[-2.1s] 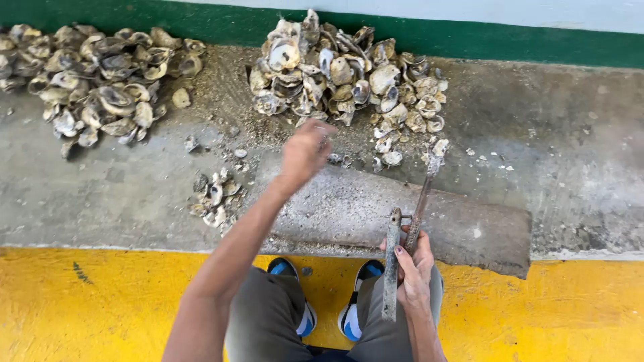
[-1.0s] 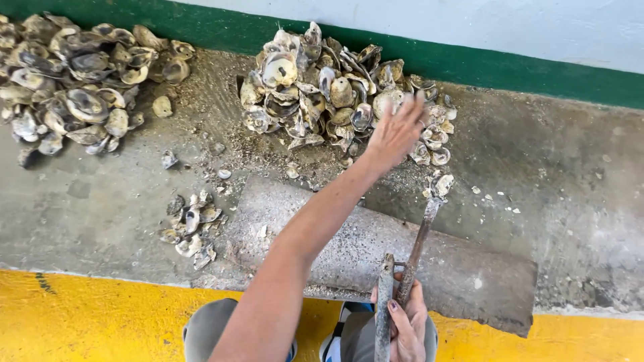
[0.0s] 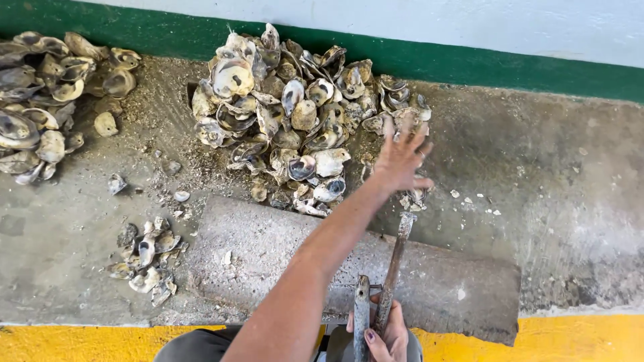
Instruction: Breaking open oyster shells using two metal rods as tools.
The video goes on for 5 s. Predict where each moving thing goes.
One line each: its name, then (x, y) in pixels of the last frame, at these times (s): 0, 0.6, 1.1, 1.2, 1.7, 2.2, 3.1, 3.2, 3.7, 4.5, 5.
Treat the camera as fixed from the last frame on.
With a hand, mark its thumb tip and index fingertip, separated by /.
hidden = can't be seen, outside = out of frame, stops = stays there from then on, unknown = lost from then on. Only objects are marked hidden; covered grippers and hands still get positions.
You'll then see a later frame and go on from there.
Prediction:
rusty metal rod: (394, 269) (382, 263) (370, 274) (361, 275) (345, 259) (351, 272) (351, 282) (350, 293) (346, 283) (343, 259) (364, 244)
gray metal rod with spike: (361, 322) (354, 334) (340, 324) (332, 321) (321, 315) (318, 326) (331, 333) (328, 339) (330, 326) (330, 305) (341, 299)
mottled dark oyster shell: hidden hidden hidden hidden hidden hidden (210, 221) (210, 221) (210, 221) (228, 160) (269, 236)
left hand: (430, 187)/(436, 141) (322, 183)/(338, 169) (275, 228)/(254, 195) (277, 229)/(259, 198) (271, 236)/(252, 205) (264, 235)/(244, 205) outside/(314, 325) outside/(315, 332) (311, 316)/(307, 290) (233, 173)/(230, 149) (264, 225)/(268, 219)
right hand: (368, 329)/(374, 299) (359, 315)/(366, 287) (346, 306)/(356, 286) (338, 304)/(349, 287) (325, 299)/(337, 278) (323, 310)/(338, 292) (327, 319)/(342, 297) (325, 323)/(340, 299) (328, 312)/(340, 293) (329, 289)/(337, 270) (347, 282)/(356, 267)

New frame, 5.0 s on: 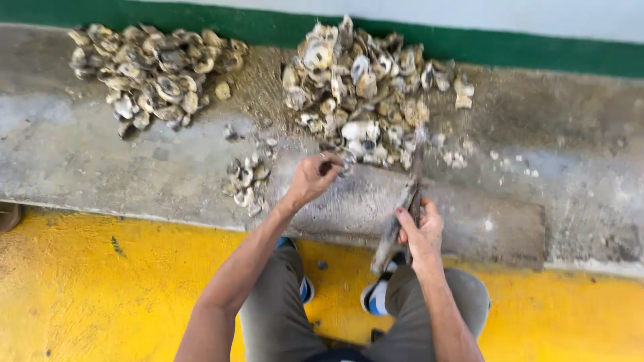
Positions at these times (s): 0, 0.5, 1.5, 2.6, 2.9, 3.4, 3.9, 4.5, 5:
rusty metal rod: (417, 181) (414, 177) (419, 187) (401, 206) (380, 208) (385, 207) (386, 205) (379, 189) (392, 171)
gray metal rod with spike: (393, 226) (385, 218) (341, 209) (340, 210) (341, 207) (341, 216) (342, 206) (370, 231) (381, 219)
mottled dark oyster shell: (340, 167) (364, 208) (357, 216) (357, 216) (357, 216) (357, 216) (357, 216) (357, 216) (364, 209)
left hand: (334, 164)/(337, 161) (368, 227)/(363, 205) (332, 216)/(332, 209) (335, 215)/(332, 209) (335, 217)/(332, 209) (335, 215)/(332, 208) (335, 216)/(333, 209) (361, 215)/(356, 204) (366, 217)/(370, 186)
right hand: (400, 210)/(408, 202) (390, 209)/(404, 197) (401, 213)/(408, 203) (400, 249)/(416, 214) (390, 245)/(390, 212) (394, 253)/(398, 224) (391, 236)/(401, 204) (368, 226)/(381, 210) (382, 211)/(390, 196)

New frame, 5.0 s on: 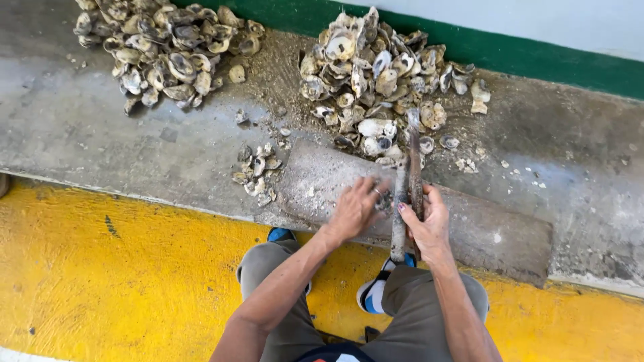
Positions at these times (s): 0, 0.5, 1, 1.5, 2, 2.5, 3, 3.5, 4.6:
rusty metal rod: (415, 166) (425, 173) (421, 176) (415, 173) (433, 163) (406, 173) (396, 178) (385, 180) (394, 198)
gray metal rod with spike: (399, 213) (407, 210) (404, 209) (400, 210) (413, 204) (396, 215) (391, 219) (381, 220) (353, 200)
mottled dark oyster shell: (383, 201) (338, 168) (173, 40) stops
small purple-gray oyster shell: (344, 143) (344, 143) (344, 143) (352, 135) (372, 176) (376, 178) (375, 184) (371, 186) (378, 186)
left hand: (380, 209)/(388, 178) (344, 170)/(336, 154) (345, 134)/(344, 124) (347, 139)/(342, 123) (366, 163)/(367, 161) (364, 175)/(364, 174) (364, 181)/(363, 178) (379, 199)/(367, 192) (348, 202)/(357, 181)
right hand: (401, 205)/(410, 190) (410, 203)/(419, 192) (404, 205)/(415, 192) (401, 207)/(412, 192) (415, 205)/(425, 187) (397, 210)/(407, 192) (390, 212)/(401, 192) (379, 213)/(392, 195) (398, 229)/(406, 201)

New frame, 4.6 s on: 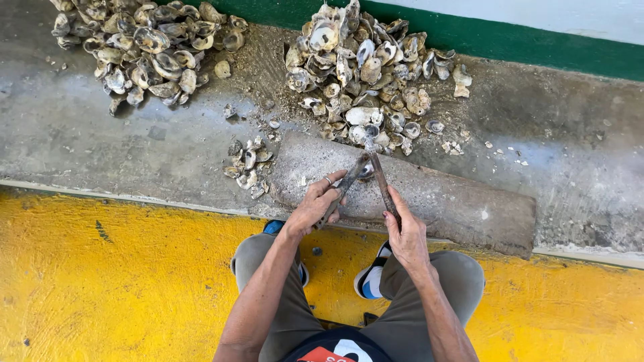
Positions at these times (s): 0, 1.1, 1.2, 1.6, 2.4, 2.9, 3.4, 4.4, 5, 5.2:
rusty metal rod: (381, 183) (406, 160) (403, 162) (374, 166) (375, 164) (386, 158) (399, 157) (405, 157) (425, 150) (405, 159)
gray metal rod with spike: (342, 188) (341, 188) (345, 186) (344, 190) (367, 207) (373, 204) (383, 200) (386, 198) (400, 194) (388, 201)
small purple-gray oyster shell: (364, 172) (364, 172) (364, 172) (364, 172) (355, 171) (359, 169) (210, 45) (219, 65) stops
bluish-white oyster shell: (363, 134) (363, 134) (363, 134) (363, 134) (363, 134) (363, 134) (363, 134) (366, 136) (370, 178) (367, 181)
left hand: (337, 190)/(344, 170) (335, 197)/(344, 176) (335, 193)/(345, 173) (341, 193)/(347, 175) (357, 169)/(350, 162) (351, 170)/(352, 167) (236, 75)/(219, 62) (359, 142)/(365, 126) (358, 171)/(363, 170) (361, 181)/(359, 177)
right hand: (386, 214)/(392, 185) (411, 202)/(418, 172) (405, 203)/(414, 177) (378, 196)/(384, 176) (369, 197)/(380, 179) (374, 196)/(388, 175) (385, 189)/(397, 176) (391, 186)/(401, 174) (405, 185)/(417, 172) (390, 192)/(401, 177)

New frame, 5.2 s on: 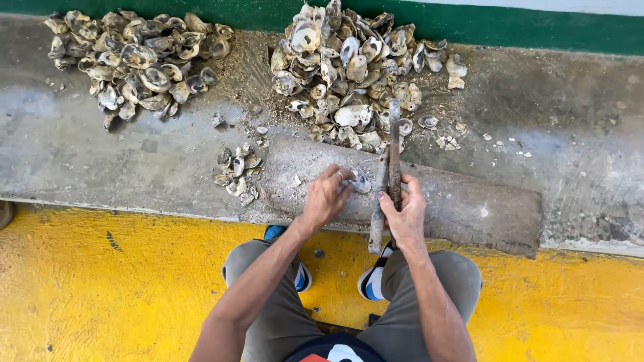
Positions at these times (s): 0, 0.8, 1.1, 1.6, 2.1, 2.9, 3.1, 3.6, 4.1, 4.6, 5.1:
rusty metal rod: (394, 159) (379, 159) (397, 155) (390, 156) (377, 163) (382, 154) (370, 182) (376, 173) (382, 160) (390, 146) (379, 164)
gray metal rod with spike: (379, 204) (341, 184) (333, 185) (333, 184) (334, 185) (336, 187) (332, 189) (332, 188) stops
left hand: (353, 184)/(351, 180) (335, 200)/(332, 184) (323, 197)/(327, 189) (324, 196)/(326, 188) (325, 198)/(325, 186) (327, 200)/(327, 184) (324, 201)/(325, 187) (325, 200)/(324, 184) (326, 199)/(326, 184) (323, 197)/(323, 180) (329, 197)/(327, 185)
right hand: (381, 194)/(392, 177) (377, 196)/(381, 180) (389, 189)/(393, 180) (382, 192)/(388, 180) (375, 196)/(385, 177) (388, 199)/(397, 170) (382, 213)/(377, 183) (389, 207)/(387, 177) (399, 202)/(396, 170) (403, 195)/(403, 161) (385, 195)/(388, 173)

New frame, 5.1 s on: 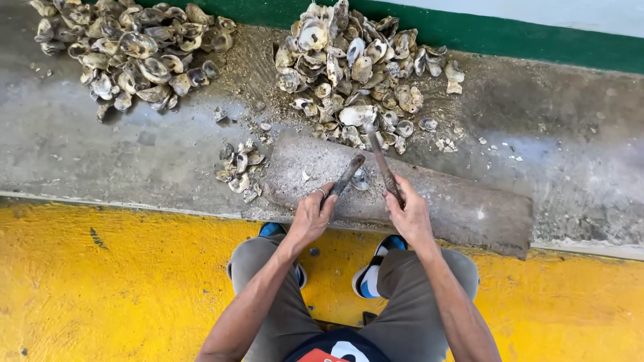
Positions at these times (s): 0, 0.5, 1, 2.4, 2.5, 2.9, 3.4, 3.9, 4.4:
rusty metal rod: (382, 166) (379, 162) (390, 163) (405, 162) (406, 161) (404, 162) (410, 163) (411, 161) (388, 171)
gray metal rod with spike: (340, 184) (373, 210) (378, 212) (388, 208) (388, 208) (390, 207) (393, 206) (392, 207) (381, 214)
bluish-white oyster shell: (359, 180) (359, 180) (363, 183) (84, 103) stops
large cream oyster shell: (357, 116) (357, 116) (357, 116) (357, 116) (357, 116) (363, 117) (351, 125) (361, 180) (357, 183)
left hand: (334, 196)/(331, 184) (354, 199)/(348, 184) (364, 183)/(352, 165) (346, 130)/(346, 120) (349, 128)/(351, 112) (353, 130)/(351, 109) (336, 119)/(340, 119) (348, 169)/(348, 171) (348, 172)/(348, 174)
right hand: (387, 196)/(391, 174) (370, 195)/(383, 179) (378, 197)/(389, 180) (389, 193)/(402, 180) (390, 193)/(401, 181) (390, 193)/(402, 180) (395, 192)/(405, 179) (394, 193)/(407, 178) (379, 200)/(390, 183)

